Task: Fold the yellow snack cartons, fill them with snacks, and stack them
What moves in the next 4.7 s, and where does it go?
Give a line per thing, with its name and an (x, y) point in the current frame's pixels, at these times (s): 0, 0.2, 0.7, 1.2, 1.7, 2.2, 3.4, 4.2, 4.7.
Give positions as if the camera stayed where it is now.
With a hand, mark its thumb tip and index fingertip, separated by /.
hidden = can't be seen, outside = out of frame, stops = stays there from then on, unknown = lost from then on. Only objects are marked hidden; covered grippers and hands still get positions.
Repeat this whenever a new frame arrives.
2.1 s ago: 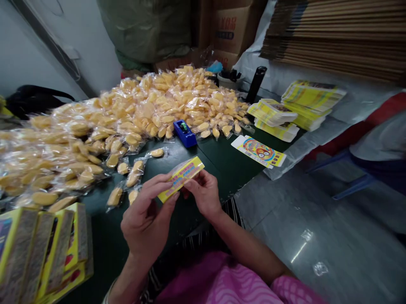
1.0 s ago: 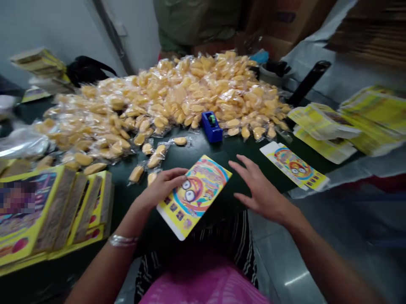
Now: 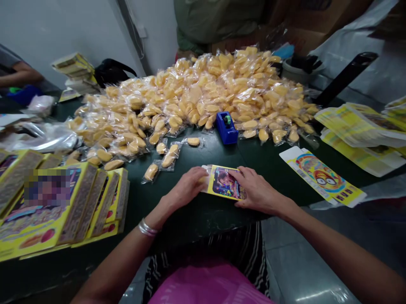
yellow snack carton: (226, 183) (225, 182) (224, 182) (225, 183) (223, 182) (225, 182) (221, 172) (220, 263) (226, 274)
wrapped yellow snack: (167, 160) (171, 155) (202, 176) (206, 181) hidden hidden hidden hidden hidden
wrapped yellow snack: (174, 150) (175, 149) (169, 162) (169, 162) (175, 159) (203, 181) hidden hidden hidden
left hand: (202, 181)/(206, 175) (183, 159)/(185, 152) (198, 188)/(200, 181) (207, 185)/(208, 167) (191, 159)/(190, 153) (195, 189)/(204, 188) (205, 163)/(203, 154) (200, 227)/(199, 217) (206, 231)/(206, 230)
right hand: (237, 202)/(229, 172) (236, 203)/(228, 172) (237, 202)/(229, 172) (236, 199)/(230, 173) (234, 197)/(229, 172) (235, 200)/(229, 173) (226, 189)/(232, 163) (230, 228)/(230, 214) (246, 231)/(243, 232)

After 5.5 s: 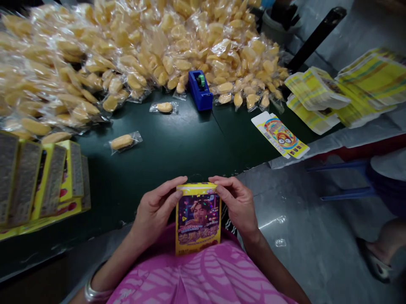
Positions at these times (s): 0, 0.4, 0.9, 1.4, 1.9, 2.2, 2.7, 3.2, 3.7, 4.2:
yellow snack carton: (199, 218) (196, 222) (190, 185) (189, 188) (188, 187) (170, 155) (184, 148) (181, 145) (176, 143) (169, 163)
left hand: (183, 189)/(187, 181) (181, 194)/(184, 192) (172, 164)/(173, 164) (171, 165)/(176, 165) (171, 162)/(173, 163) (153, 154)/(150, 147) (178, 167)/(183, 160) (177, 167)/(179, 159) (167, 162)/(162, 155) (148, 167)/(140, 159)
right hand: (216, 186)/(215, 188) (212, 189)/(213, 194) (201, 99)/(213, 93) (204, 83)/(206, 86) (202, 97)/(204, 100) (204, 99)/(204, 103) (195, 152)/(201, 158) (186, 144)/(195, 155) (175, 141)/(192, 154) (200, 156)/(207, 155)

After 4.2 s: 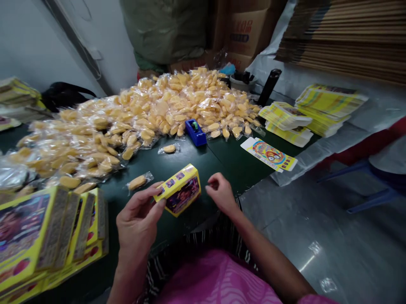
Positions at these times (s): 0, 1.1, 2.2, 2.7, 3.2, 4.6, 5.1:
yellow snack carton: (181, 191) (148, 226) (57, 236) outside hidden hidden hidden
yellow snack carton: (269, 155) (269, 155) (269, 155) (269, 155) (268, 150) (205, 187) (189, 190)
left hand: (166, 196)/(159, 191) (144, 244)/(135, 230) (94, 275)/(32, 255) unknown
right hand: (204, 182)/(210, 181) (161, 235)/(151, 214) (71, 209)/(89, 174) (48, 215)/(69, 195) (259, 159)/(265, 157) (203, 180)/(207, 184) (194, 187)/(187, 186)

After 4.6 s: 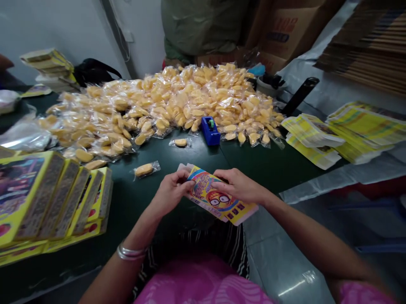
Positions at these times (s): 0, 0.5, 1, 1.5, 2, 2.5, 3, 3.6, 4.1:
yellow snack carton: (218, 196) (198, 194) (184, 206) (195, 233) (200, 234) (199, 241) (199, 243) (197, 247) (199, 247)
left hand: (197, 181)/(195, 180) (188, 178)/(187, 181) (186, 194)/(175, 179) (180, 209)/(179, 209) (185, 206)/(180, 198) (191, 212)/(185, 215) (191, 209)/(192, 213) (187, 221)/(184, 208) (189, 225)/(183, 220)
right hand: (212, 184)/(214, 189) (200, 189)/(193, 185) (199, 197)/(204, 177) (204, 207)/(203, 201) (207, 206)/(209, 194) (210, 215)/(213, 216) (211, 210)/(213, 214) (212, 222)/(214, 215) (215, 222)/(215, 214)

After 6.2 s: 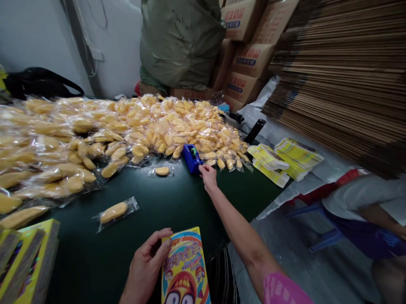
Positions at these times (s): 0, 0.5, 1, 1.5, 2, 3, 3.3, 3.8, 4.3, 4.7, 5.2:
yellow snack carton: (184, 270) (186, 279) (194, 208) (206, 219) (188, 207) (182, 216) (191, 220) (190, 218) (192, 274) (180, 263) (185, 247)
left hand: (173, 236)/(172, 234) (174, 237)/(170, 232) (196, 242)/(219, 243) (195, 239)/(205, 236) (183, 229)/(195, 227) (183, 237)/(193, 234) (182, 243)/(186, 241) (186, 239)/(185, 238) (171, 233)/(159, 222) (178, 237)/(169, 217) (185, 221)/(184, 217)
right hand: (199, 163)/(199, 164) (200, 164)/(201, 167) (220, 223)/(217, 230) (215, 221)/(208, 227) (213, 222)/(209, 225) (195, 210)/(188, 214) (201, 225)/(194, 228) (194, 221)/(193, 217) (211, 207)/(212, 200) (190, 209)/(188, 207) (209, 228)/(195, 212)

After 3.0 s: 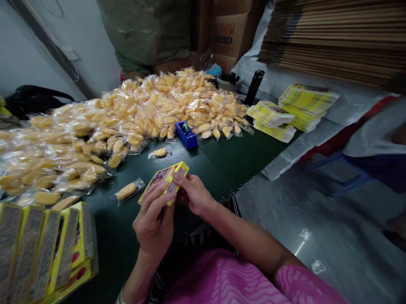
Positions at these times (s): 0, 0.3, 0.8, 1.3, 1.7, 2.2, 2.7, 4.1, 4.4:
yellow snack carton: (166, 182) (172, 184) (171, 182) (175, 219) (175, 216) (182, 206) (188, 178) (198, 178) (195, 180)
wrapped yellow snack: (127, 191) (127, 191) (127, 191) (127, 191) (127, 191) (127, 191) (127, 191) (176, 181) hidden
wrapped yellow snack: (160, 152) (160, 152) (160, 152) (160, 152) (160, 152) (160, 152) (160, 152) (176, 175) hidden
left hand: (172, 198)/(176, 194) (169, 202)/(168, 199) (169, 198)/(165, 197) (148, 194)/(141, 188) (169, 199)/(165, 187) (177, 188)/(179, 186) (153, 194)/(151, 188) (175, 183)/(177, 171) (175, 168)/(176, 159)
right hand: (172, 175)/(175, 181) (177, 185)/(179, 190) (174, 183)/(180, 183) (195, 172)/(197, 166) (176, 177)/(177, 176) (203, 190)/(187, 179) (195, 186)/(190, 170) (214, 190)/(199, 170) (209, 191)/(197, 172)

